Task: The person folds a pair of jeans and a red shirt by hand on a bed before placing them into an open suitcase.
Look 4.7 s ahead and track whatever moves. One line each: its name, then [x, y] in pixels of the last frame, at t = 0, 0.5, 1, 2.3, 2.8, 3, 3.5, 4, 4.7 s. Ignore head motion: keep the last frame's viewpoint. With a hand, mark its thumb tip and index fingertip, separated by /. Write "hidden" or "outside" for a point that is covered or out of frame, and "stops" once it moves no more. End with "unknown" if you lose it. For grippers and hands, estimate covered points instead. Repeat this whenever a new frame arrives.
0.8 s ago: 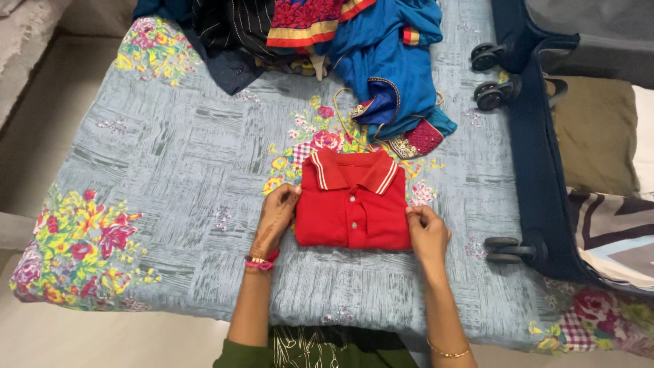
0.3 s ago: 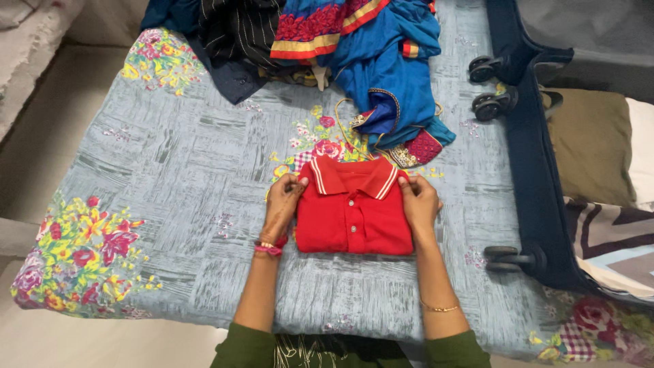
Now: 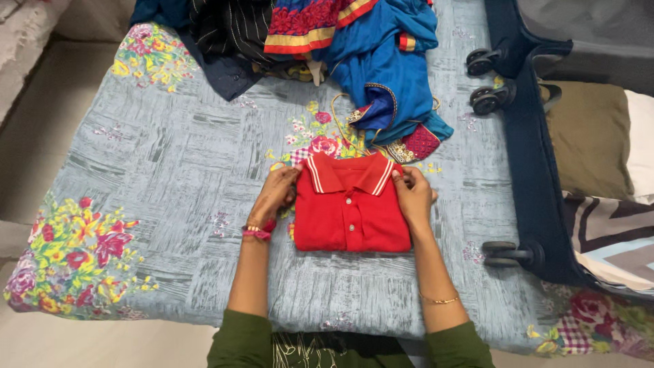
folded red polo shirt: [352, 205] [348, 202] [343, 206] [348, 210] [351, 212] [353, 213] [365, 214] [500, 206] [622, 221]
left hand: [298, 171]/[300, 175] [295, 167]/[285, 157] [319, 205]/[320, 177] [303, 215]/[277, 188] [318, 202]/[307, 203] [317, 209]/[296, 178] [333, 227]/[329, 176] [451, 223]/[447, 147] [570, 231]/[547, 178]
right hand: [394, 173]/[400, 171] [399, 174]/[405, 174] [338, 229]/[348, 189] [394, 206]/[408, 205] [386, 207]/[390, 203] [386, 212]/[411, 176] [401, 237]/[401, 180] [555, 247]/[564, 167] outside

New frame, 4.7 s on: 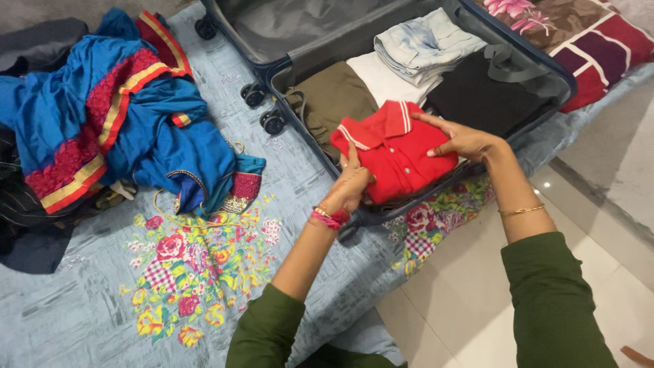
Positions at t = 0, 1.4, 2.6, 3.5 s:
left hand: [377, 178]/[348, 148] [361, 158]/[376, 153] [378, 149]/[374, 144] [388, 183]/[398, 157]
right hand: [429, 159]/[410, 116] [441, 175]/[424, 140] [398, 203]/[387, 204] [394, 207]/[391, 167]

